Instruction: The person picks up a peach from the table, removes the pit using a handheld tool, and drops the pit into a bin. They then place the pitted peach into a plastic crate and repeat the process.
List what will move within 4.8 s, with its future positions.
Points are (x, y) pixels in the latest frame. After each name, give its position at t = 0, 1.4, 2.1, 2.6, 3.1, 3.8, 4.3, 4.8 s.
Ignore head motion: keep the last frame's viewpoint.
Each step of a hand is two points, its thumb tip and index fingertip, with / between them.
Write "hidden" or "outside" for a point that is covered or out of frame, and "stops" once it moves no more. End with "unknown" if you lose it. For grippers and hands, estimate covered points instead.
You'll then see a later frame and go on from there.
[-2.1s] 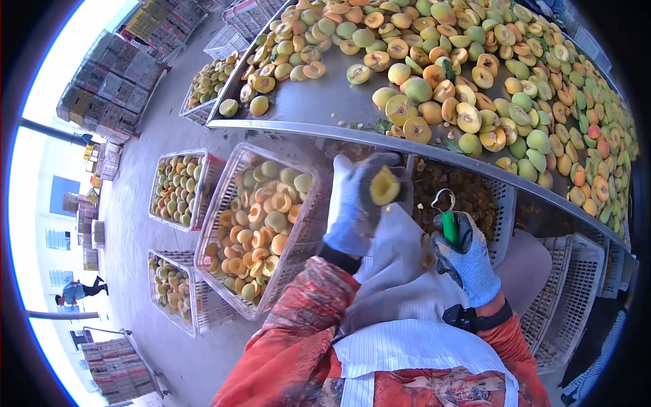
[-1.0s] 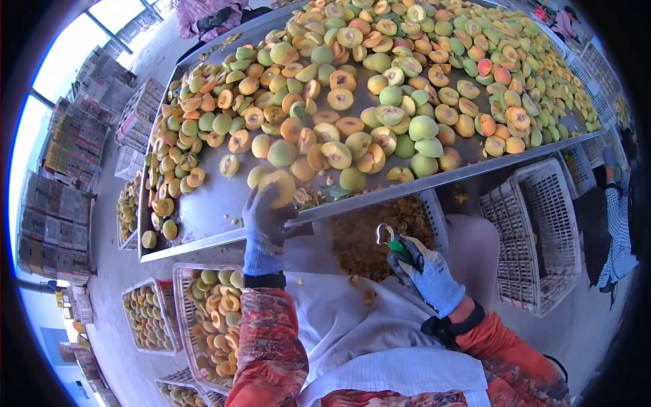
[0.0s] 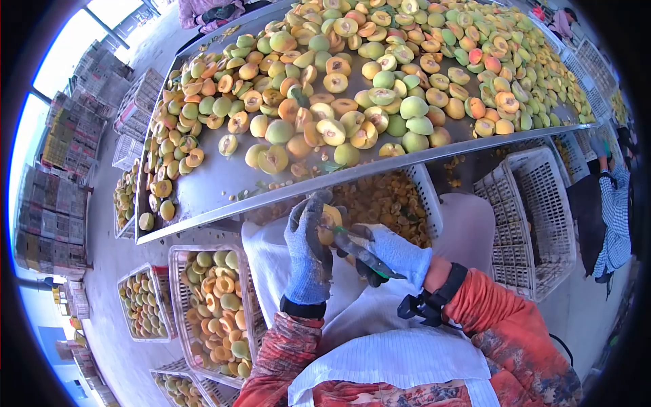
green-handled pitting tool: (351, 242) (349, 220) (352, 216) (361, 199) (395, 214) (358, 211) (327, 213) (324, 227)
peach half: (329, 223) (327, 202) (335, 191) (327, 183) hidden hidden hidden hidden
peach half: (273, 159) (273, 159) (273, 159) (273, 159) (273, 159) (256, 179) (305, 207) (303, 218)
left hand: (317, 209)/(319, 196) (322, 172)/(326, 168) (331, 162)/(340, 160) (307, 155)/(324, 157) (203, 241)/(196, 233) (251, 176)/(260, 167) (279, 194)/(295, 183) (283, 207)/(292, 195)
right hand: (340, 243)/(345, 249) (350, 248)/(351, 227) (350, 250)/(344, 225) (374, 233)/(346, 216) (390, 234)/(388, 219) (357, 232)/(358, 211) (352, 227)/(340, 198) (351, 243)/(337, 214)

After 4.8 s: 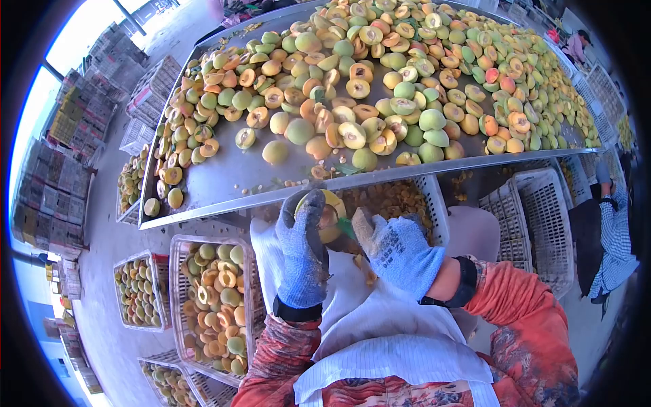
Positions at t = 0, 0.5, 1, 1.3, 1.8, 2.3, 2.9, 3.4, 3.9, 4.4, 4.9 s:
green-handled pitting tool: (345, 226) (344, 238) (350, 229) (350, 209) (324, 223) (327, 233) (379, 221) (410, 211) (396, 209) (382, 231) (360, 246)
peach half: (327, 215) (327, 212) (330, 212) (337, 185) (307, 191) (314, 203) (365, 192) (353, 179) (372, 226) (347, 213) (348, 215)
left hand: (309, 201)/(316, 192) (316, 206)/(314, 195) (326, 192)/(323, 183) (323, 169)/(318, 159) (289, 176)/(288, 165) (302, 180)/(309, 166) (357, 166)/(369, 165) (338, 164)/(341, 152) (365, 215)/(370, 203) (332, 196)/(348, 185) (326, 197)/(347, 188)
right hand: (370, 243)/(359, 214) (349, 263)/(356, 233) (349, 261)/(352, 241) (354, 232)/(366, 203) (328, 249)/(334, 214) (322, 276)/(324, 240) (375, 248)/(360, 222) (402, 222)/(410, 210) (393, 224)/(398, 204) (387, 243)/(392, 223) (369, 261)/(367, 235)

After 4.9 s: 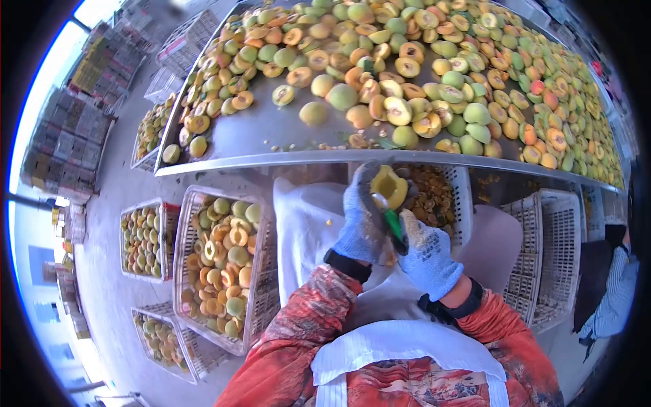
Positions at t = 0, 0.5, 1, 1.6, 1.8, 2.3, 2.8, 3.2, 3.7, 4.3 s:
green-handled pitting tool: (393, 223) (405, 200) (386, 204) (398, 215) (399, 212) (442, 203) (388, 204) (387, 217) (393, 216) (395, 214)
peach half: (312, 114) (312, 114) (312, 114) (312, 114) (312, 114) (315, 111) (368, 189) (376, 195) (378, 191) (381, 188)
left hand: (367, 165)/(389, 161) (210, 284)/(209, 280) (231, 323)/(227, 320) (236, 316)/(224, 308) (209, 220)/(205, 210) (319, 106)/(318, 96) (359, 162)/(377, 160) (387, 185)/(382, 166) (368, 160)/(378, 159) (364, 156)/(384, 154)
right hand: (399, 241)/(402, 213) (395, 216)/(395, 197) (378, 221)/(378, 203) (391, 231)/(395, 218) (393, 227)/(405, 204) (438, 219)/(445, 198) (386, 222)/(400, 198) (388, 232)/(385, 227) (392, 234)/(402, 204) (394, 235)/(406, 201)

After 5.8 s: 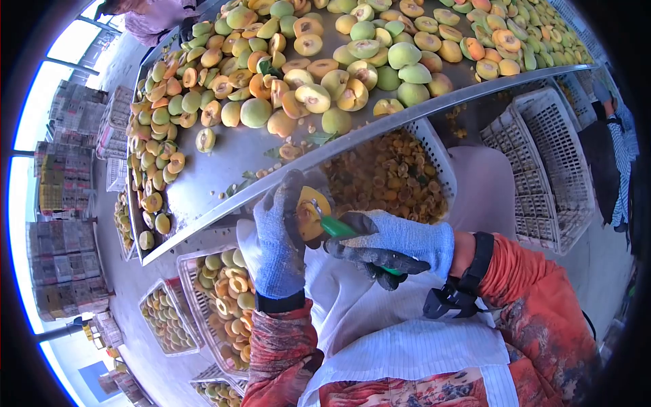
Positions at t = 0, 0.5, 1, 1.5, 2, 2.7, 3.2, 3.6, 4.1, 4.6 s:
green-handled pitting tool: (339, 229) (330, 214) (366, 207) (389, 173) (381, 190) (403, 179) (335, 216) (335, 251) (341, 239) (335, 252)
peach half: (310, 213) (307, 181) (327, 168) (229, 251) hidden hidden hidden hidden hidden hidden
peach half: (313, 98) (313, 98) (313, 98) (313, 98) (313, 98) (275, 123) (301, 213) (306, 241) (314, 221) (319, 218)
left hand: (292, 182)/(300, 172) (288, 161)/(288, 148) (304, 151)/(321, 139) (215, 245)/(224, 224) (224, 292)/(221, 289) (273, 127)/(268, 106) (270, 198)/(291, 180) (309, 223)/(292, 204) (292, 194)/(299, 180) (311, 192)/(320, 185)
right hand: (336, 248)/(345, 250) (326, 236)/(324, 229) (376, 218)/(349, 236) (391, 195)/(389, 181) (378, 208)/(384, 194) (397, 199)/(402, 193) (350, 236)/(345, 191) (337, 272)/(346, 242) (354, 260)/(348, 222) (335, 289)/(332, 259)

